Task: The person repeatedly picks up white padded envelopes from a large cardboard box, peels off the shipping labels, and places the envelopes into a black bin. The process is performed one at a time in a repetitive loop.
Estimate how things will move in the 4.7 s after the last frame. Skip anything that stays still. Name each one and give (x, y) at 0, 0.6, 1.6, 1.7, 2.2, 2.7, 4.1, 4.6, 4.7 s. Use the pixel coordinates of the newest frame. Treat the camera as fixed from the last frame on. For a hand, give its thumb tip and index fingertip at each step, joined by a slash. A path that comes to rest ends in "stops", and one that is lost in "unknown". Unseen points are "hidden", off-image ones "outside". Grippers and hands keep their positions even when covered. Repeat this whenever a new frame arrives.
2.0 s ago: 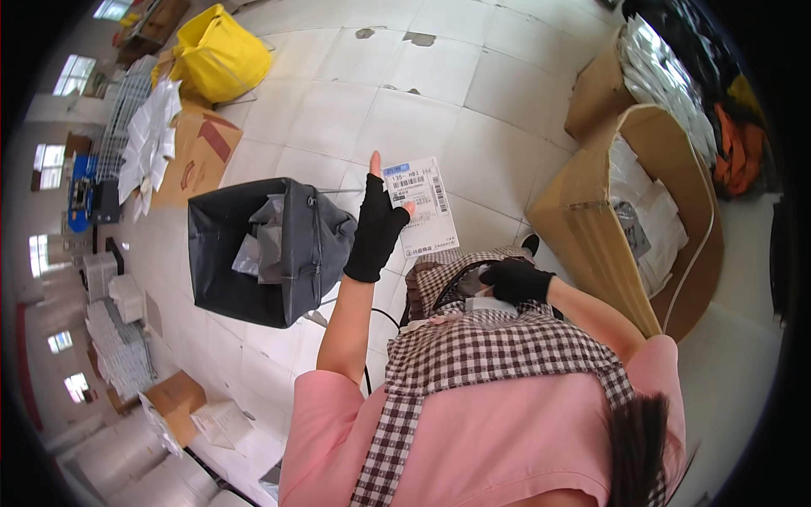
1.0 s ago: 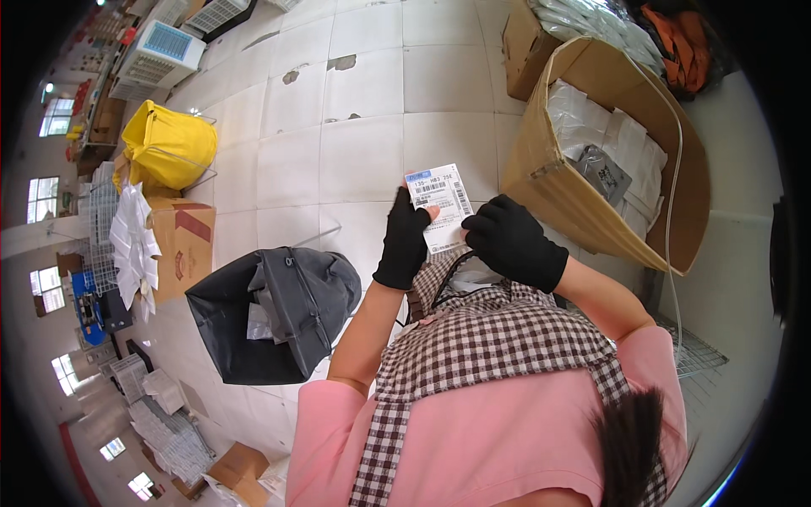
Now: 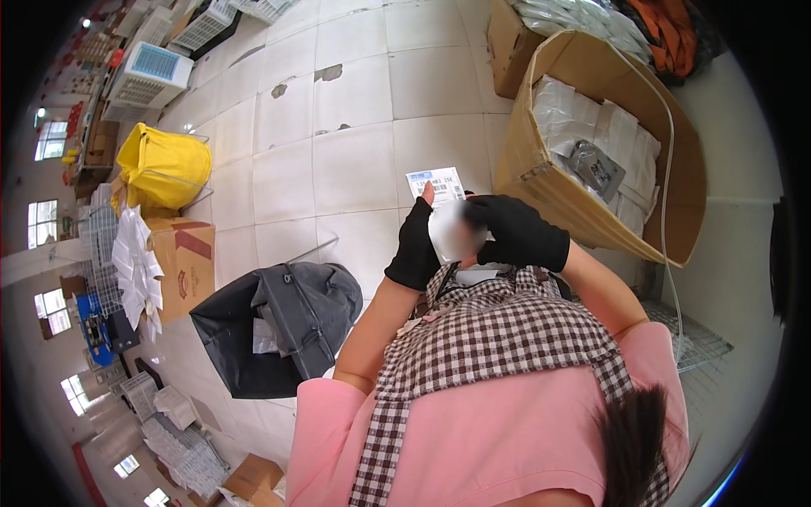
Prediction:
strip of shipping labels: (441, 209) (440, 216) (422, 213) (421, 212) (420, 214) (422, 212) (467, 194) (481, 170) (485, 169)
gray printed pouch: (596, 169) (596, 169) (596, 169) (596, 169) (596, 169) (596, 169) (596, 169) (585, 187) (582, 183)
left hand: (423, 185)/(461, 187) (465, 245)/(459, 199) (385, 185)/(439, 168) (385, 186)/(436, 168) (384, 187)/(436, 169) (379, 189)/(434, 174) (448, 170)/(454, 176) (468, 148)/(467, 158) (470, 146)/(469, 156)
right hand: (470, 260)/(476, 234) (470, 221)/(454, 184) (458, 260)/(451, 227) (458, 259)/(451, 227) (456, 255)/(449, 230) (467, 218)/(467, 208) (588, 183)/(589, 184) (570, 183)/(559, 182) (573, 184)/(563, 183)

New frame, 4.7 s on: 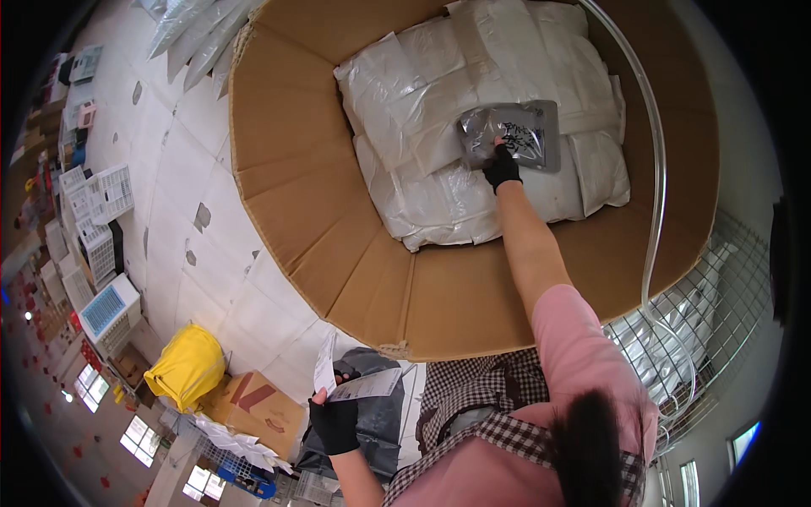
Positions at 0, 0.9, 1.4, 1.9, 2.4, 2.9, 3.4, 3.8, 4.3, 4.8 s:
strip of shipping labels: (355, 380) (351, 400) (355, 392) (363, 377) (367, 388) (364, 387) (366, 382) (361, 381) (330, 433) (327, 450)
gray printed pouch: (509, 136) (483, 220) stops
white padded envelope: (547, 193) (547, 193) (547, 193) (547, 193) (547, 193) (540, 175) (544, 182) (531, 280) outside outside
white shipping label: hidden hidden hidden (572, 203) (546, 189) (548, 190) (550, 191) (559, 233) (390, 450) (368, 460)
left hand: (320, 392)/(332, 377) (349, 403)/(360, 386) (331, 377)/(345, 366) (346, 369)/(358, 369) (351, 371)/(359, 370) (346, 375)/(358, 373) (357, 387)/(356, 378) (361, 407)/(345, 391) (390, 464)/(364, 432) (378, 475)/(356, 445)
right hand: (499, 143)/(487, 148) (375, 411)/(371, 410) (387, 406)/(384, 405) (572, 181)/(562, 176) (552, 184)/(548, 164) (548, 212)/(571, 170) (557, 197)/(562, 189) (573, 252)/(565, 225) (408, 484)/(396, 438) (382, 484)/(371, 445)

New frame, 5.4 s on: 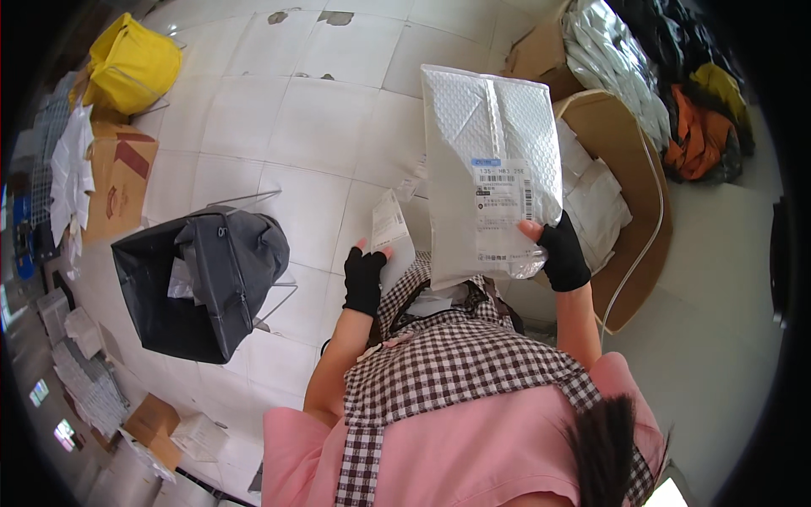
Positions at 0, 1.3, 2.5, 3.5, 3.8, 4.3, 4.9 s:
strip of shipping labels: (392, 232) (450, 202) (375, 207) (456, 188) (508, 170) hidden hidden
white padded envelope: (593, 200) (593, 200) (593, 200) (561, 185) (522, 190) (472, 189) (352, 183)
white shipping label: hidden hidden (592, 180) (586, 169) (558, 168) (493, 157) (264, 163)
left hand: (386, 249)/(372, 238) (451, 247)/(452, 232) (366, 206)/(361, 199) (436, 199)/(445, 157) (487, 205)/(522, 178) (455, 228)/(497, 186) (357, 267)/(324, 243)
right hand: (526, 224)/(519, 194) (487, 223)/(480, 219) (581, 181)/(591, 176) (583, 191)/(576, 184) (588, 215)/(577, 188) (541, 210)/(524, 168) (369, 194)/(343, 150)

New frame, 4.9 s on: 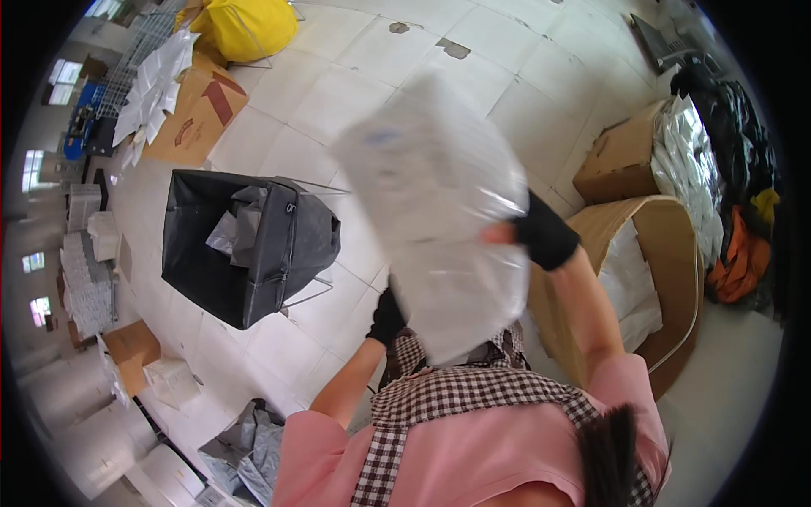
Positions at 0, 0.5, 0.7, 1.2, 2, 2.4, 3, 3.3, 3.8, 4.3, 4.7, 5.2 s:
strip of shipping labels: hidden (455, 270) (473, 265) (555, 263) (440, 258) (440, 254) (498, 243) (548, 277) (587, 317) (527, 306) (459, 285) (474, 270)
white padded envelope: (437, 215) (234, 228) (234, 228) (234, 228) (234, 228) (234, 228) (234, 228) (234, 228) (234, 228) (234, 228) (234, 228) hidden
white padded envelope: (600, 270) (600, 270) (600, 270) (600, 270) (600, 270) (600, 270) (587, 271) (619, 273) (576, 227) (511, 191) (365, 145) (241, 227)
white shipping label: hidden hidden hidden hidden (630, 285) (610, 283) (602, 287) (641, 286) (634, 238) (559, 187) hidden hidden
left hand: (417, 294)/(394, 261) (437, 292)/(420, 248) (457, 292)/(444, 253) (538, 294)/(537, 284) (425, 258)/(423, 247) (434, 256)/(430, 243) (487, 240)/(503, 209) (533, 281)/(549, 258) (586, 305)/(613, 246) (525, 290)/(553, 232) (456, 324)/(473, 296) (454, 306)/(435, 255)
right hand: (490, 242)/(471, 191) (467, 252)/(464, 276) (477, 277)/(475, 254) (562, 297)/(562, 278) (618, 292)/(620, 289) (598, 286)/(609, 278) (597, 297)/(590, 297) (633, 299)/(629, 290) (622, 284)/(625, 257) (565, 246)/(564, 215) (394, 193)/(384, 167) (493, 232)/(469, 238)

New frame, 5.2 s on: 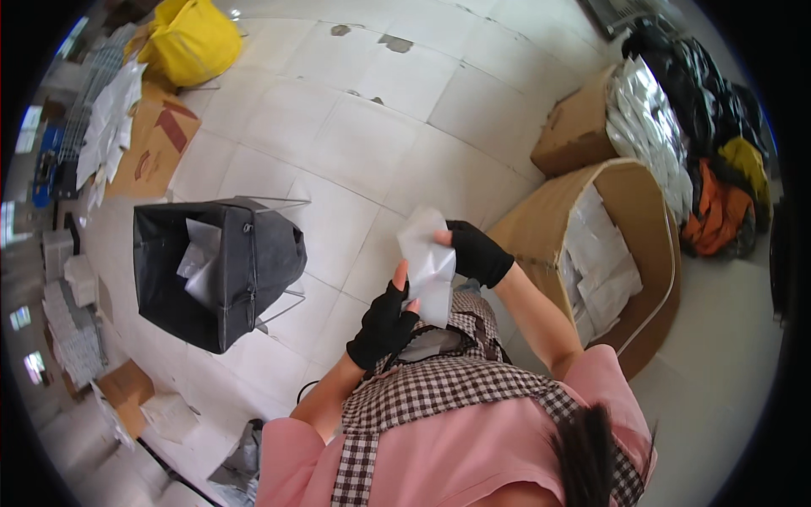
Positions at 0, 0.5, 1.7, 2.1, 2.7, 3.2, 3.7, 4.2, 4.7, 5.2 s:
strip of shipping labels: (428, 264) (500, 243) (456, 245) (365, 272) (380, 280) (407, 272) (532, 231) (462, 233) (468, 275) (442, 282)
white padded envelope: (594, 202) (594, 202) (594, 202) (594, 202) (580, 202) (583, 205) (623, 246) (567, 252) (552, 278) (340, 503)
white shipping label: hidden hidden (576, 215) (574, 198) (566, 198) (575, 201) (600, 239) (541, 231) (531, 225) hidden
left hand: (414, 303)/(386, 255) (486, 266)/(481, 261) (441, 253)/(435, 241) (344, 277)/(345, 264) (362, 285)/(357, 273) (381, 281)/(384, 248) (501, 250)/(542, 214) (472, 281)/(519, 238) (472, 312)/(490, 263) (433, 304)/(420, 271)
right hand: (441, 223)/(420, 232) (515, 277)/(525, 246) (583, 230)/(584, 228) (563, 209)/(567, 205) (559, 214)/(571, 225) (572, 218)/(568, 217) (612, 281)/(606, 260) (575, 279)/(568, 260) (574, 254)/(559, 229) (407, 272)/(362, 234)

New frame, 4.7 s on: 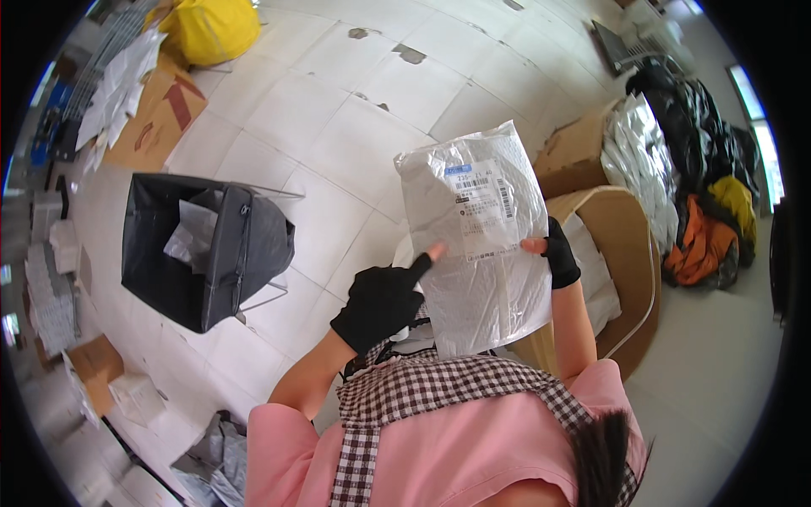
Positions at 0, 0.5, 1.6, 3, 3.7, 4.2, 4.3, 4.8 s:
strip of shipping labels: (407, 253) (390, 268) (480, 232) (421, 244) (449, 242) (442, 211) (419, 202) (339, 278)
white padded envelope: (476, 238) (92, 282) hidden hidden hidden hidden hidden hidden
white padded envelope: (527, 239) (527, 239) (527, 239) (527, 239) (570, 243) (533, 190) (508, 180) (339, 141)
white shipping label: hidden hidden hidden (500, 239) (554, 249) (518, 222) (502, 214) (366, 138)
left hand: (409, 295)/(431, 243) (378, 290)/(369, 254) (470, 265)/(469, 256) (395, 251)/(389, 241) (400, 267)/(427, 228) (434, 278)/(493, 238) (419, 277)/(480, 236) (321, 284)/(320, 251)
right hand: (528, 245)/(514, 220) (292, 186)/(274, 164) (494, 275)/(494, 252) (494, 258)/(513, 253) (566, 267)/(561, 260) (559, 259)/(550, 230) (546, 248)/(536, 217) (362, 151)/(363, 146)

